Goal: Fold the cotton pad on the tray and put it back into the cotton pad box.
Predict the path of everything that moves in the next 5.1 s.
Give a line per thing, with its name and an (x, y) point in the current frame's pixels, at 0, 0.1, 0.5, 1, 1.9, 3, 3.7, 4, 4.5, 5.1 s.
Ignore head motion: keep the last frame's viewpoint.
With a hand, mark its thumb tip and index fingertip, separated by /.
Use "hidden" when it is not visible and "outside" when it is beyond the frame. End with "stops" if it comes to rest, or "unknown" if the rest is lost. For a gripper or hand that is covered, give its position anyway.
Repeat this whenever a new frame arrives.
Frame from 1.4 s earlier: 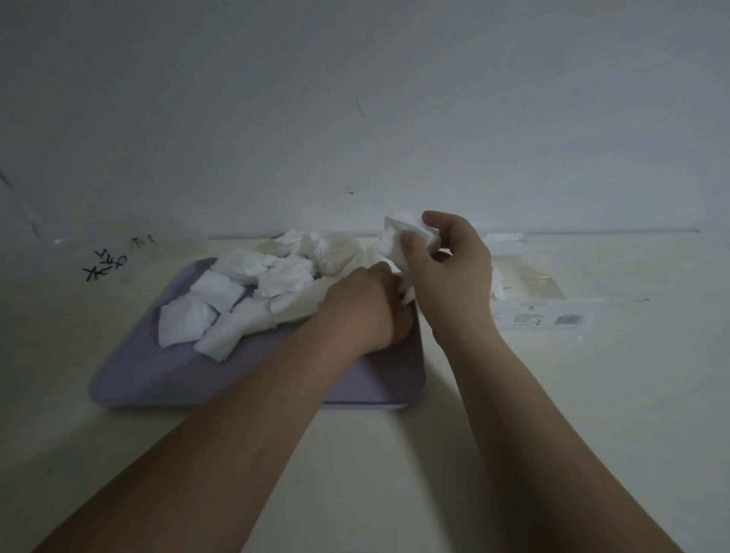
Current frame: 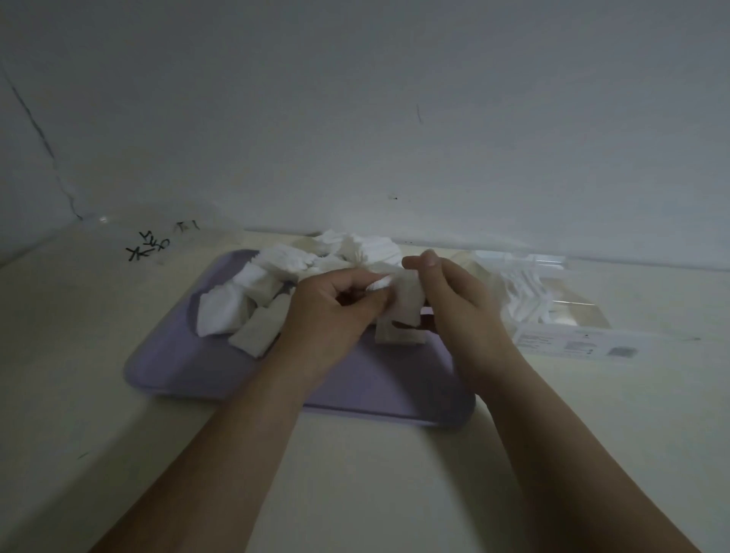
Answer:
stack of white cotton pads: (399, 296) (400, 285) (401, 289) (395, 303) (401, 290) (599, 284) (547, 291) hidden hidden hidden
left hand: (387, 293)/(395, 284) (388, 293)/(392, 280) (405, 306)/(403, 282) (402, 319)/(401, 301) (396, 292)/(392, 290) (541, 306)/(514, 257) (539, 297)/(512, 283) (523, 299)/(512, 320) (401, 319)/(373, 297) (395, 330)/(396, 316)
right hand: (419, 256)/(401, 267) (390, 285)/(397, 263) (405, 330)/(399, 258) (398, 295)/(400, 255) (430, 299)/(403, 260) (607, 285)/(619, 304) (552, 289)/(557, 303) (542, 287)/(549, 303) (548, 279)/(524, 248) (409, 322)/(409, 292)

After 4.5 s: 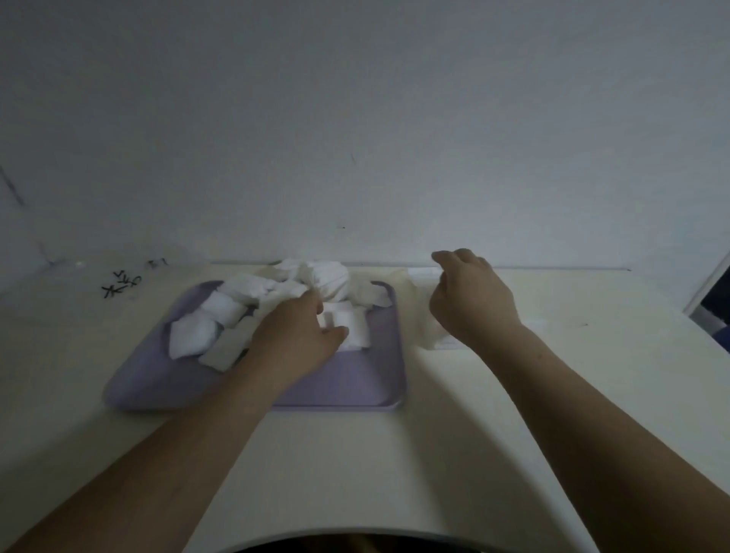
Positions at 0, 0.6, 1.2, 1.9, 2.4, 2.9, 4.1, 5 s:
stack of white cotton pads: (348, 326) (349, 320) (343, 319) (336, 304) (340, 321) (353, 310) (356, 315) (364, 309)
left hand: (345, 328)/(322, 312) (340, 338)/(341, 326) (328, 304)/(339, 309) (309, 292)/(320, 299) (323, 304)/(327, 311) (336, 325)/(339, 305) (334, 327)/(335, 308) (319, 294)/(320, 301)
right hand: (453, 286)/(437, 263) (353, 330)/(353, 305) (346, 313)/(343, 290) (367, 310)/(369, 300) (357, 307)/(345, 301) (360, 305)/(348, 295) (366, 302)/(365, 297) (373, 301)/(374, 296)

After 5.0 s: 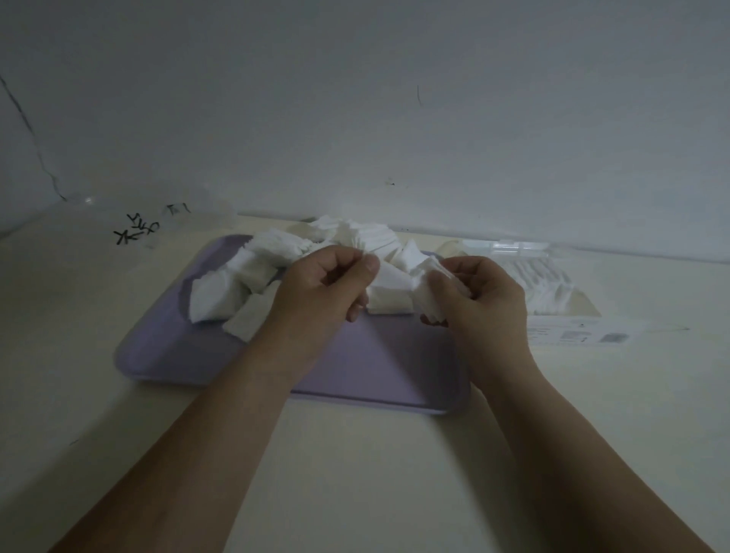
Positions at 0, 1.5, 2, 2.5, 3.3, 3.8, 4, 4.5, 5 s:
stack of white cotton pads: (429, 287) (403, 303) (441, 285) (437, 288) (397, 299) (386, 303) (378, 309) (400, 299) (401, 295)
left hand: (372, 263)/(375, 273) (386, 311)/(390, 313) (384, 306)/(372, 323) (388, 323)/(386, 290) (382, 304)/(377, 293) (383, 321)/(377, 288) (377, 325)/(363, 322) (325, 293)/(328, 287) (338, 297)/(344, 293)
right hand: (435, 278)/(437, 271) (421, 316)/(406, 262) (452, 290)/(454, 256) (452, 288)/(455, 253) (417, 292)/(414, 275) (400, 314)/(397, 273) (401, 315)/(374, 285) (410, 301)/(411, 266) (405, 292)/(420, 264)

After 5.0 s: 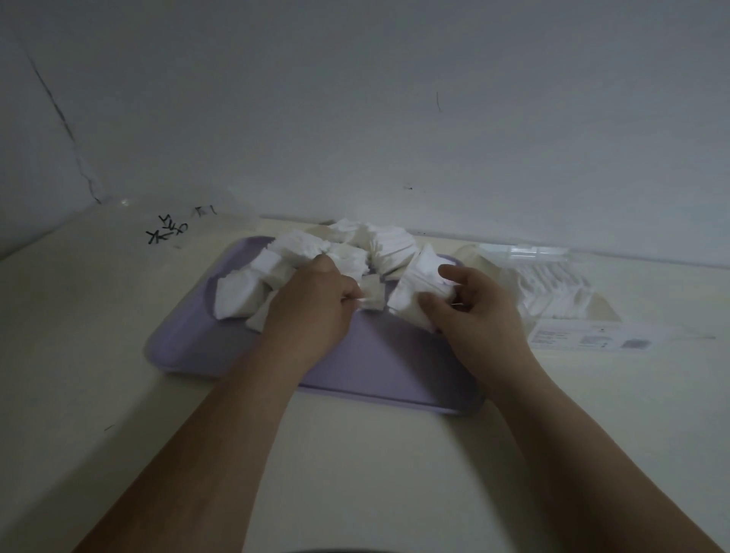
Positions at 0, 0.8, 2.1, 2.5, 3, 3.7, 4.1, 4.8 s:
stack of white cotton pads: (419, 296) (439, 287) (418, 294) (422, 292) (404, 300) (401, 289) (405, 297) (410, 299)
white cotton pad: (367, 293) (384, 317) (365, 325) (366, 327) hidden hidden hidden hidden
left hand: (357, 298)/(362, 294) (377, 314)/(369, 296) (374, 313)/(364, 291) (379, 333)/(361, 320) (385, 306)/(383, 279) (377, 280)/(375, 267) (382, 290)/(383, 274) (388, 295)/(391, 284)
right hand: (422, 293)/(438, 266) (449, 289)/(459, 260) (427, 289)/(433, 274) (432, 286)/(439, 270) (418, 307)/(423, 279) (417, 299)/(414, 273) (413, 298)/(411, 281) (426, 295)/(424, 276)

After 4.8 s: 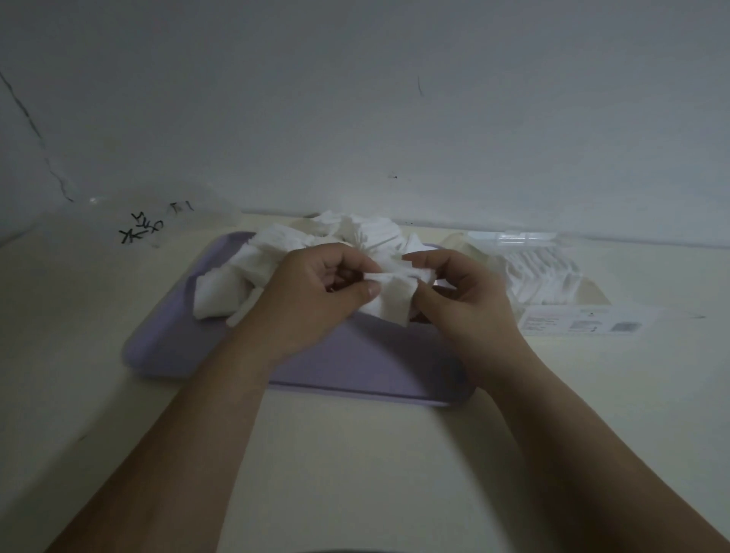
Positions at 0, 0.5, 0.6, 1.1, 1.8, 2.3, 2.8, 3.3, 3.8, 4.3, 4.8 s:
stack of white cotton pads: (395, 291) (393, 291) (398, 280) (406, 282) (410, 287) (399, 303) (391, 298) (394, 308) (395, 306) (412, 273) (607, 229)
left hand: (372, 287)/(375, 276) (372, 283)/(367, 275) (376, 285)/(362, 275) (373, 276)/(373, 264) (373, 268)/(383, 260) (382, 277)/(385, 277) (378, 287)/(379, 250) (397, 330)/(397, 285) (395, 317)/(401, 288) (406, 271)/(411, 271) (535, 244)/(527, 232)
right hand: (411, 286)/(408, 267) (402, 289)/(402, 264) (384, 296)/(400, 265) (410, 286)/(410, 245) (406, 297)/(420, 239) (391, 305)/(392, 267) (393, 306)/(401, 256) (409, 281)/(403, 258) (409, 300)/(401, 253) (418, 269)/(435, 237) (608, 232)/(611, 242)

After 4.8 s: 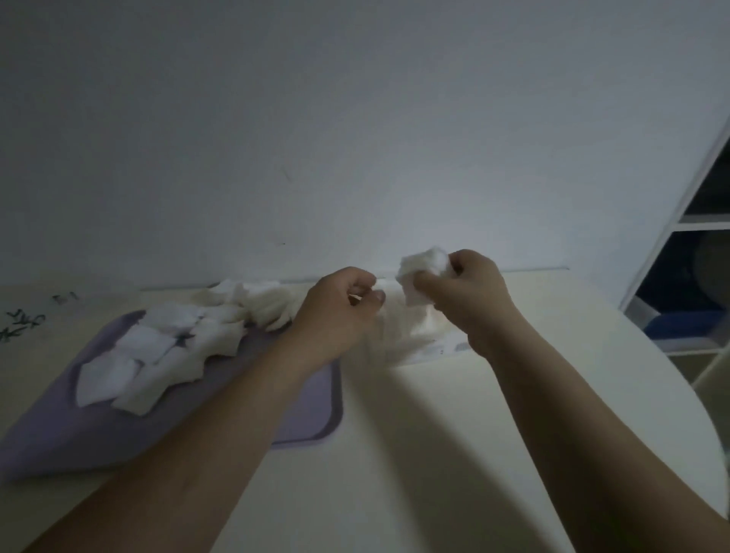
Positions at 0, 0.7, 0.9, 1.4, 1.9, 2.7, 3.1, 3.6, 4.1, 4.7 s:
stack of white cotton pads: hidden (294, 342) (294, 342) (313, 339) (301, 357) (225, 354) (242, 342) (244, 347) (233, 351) (227, 356)
white cotton pad: hidden (147, 389) (147, 389) (147, 389) (147, 389) (180, 371) (179, 369) hidden hidden hidden
left hand: (378, 292)/(375, 282) (386, 329)/(380, 322) (381, 323)/(369, 342) (301, 353)/(313, 343) (302, 371)/(290, 349) (163, 383)/(161, 380) (169, 379)/(154, 375) (239, 349)/(242, 335) (228, 347)/(221, 343) (218, 342)/(220, 342)
right hand: (421, 277)/(430, 283) (432, 291)/(439, 305) (427, 313)/(418, 313) (430, 321)/(418, 301) (333, 331)/(308, 309) (222, 345)/(236, 350) (244, 338)/(254, 339) (256, 346)/(255, 335) (255, 343)/(254, 347) (241, 359)/(241, 346)

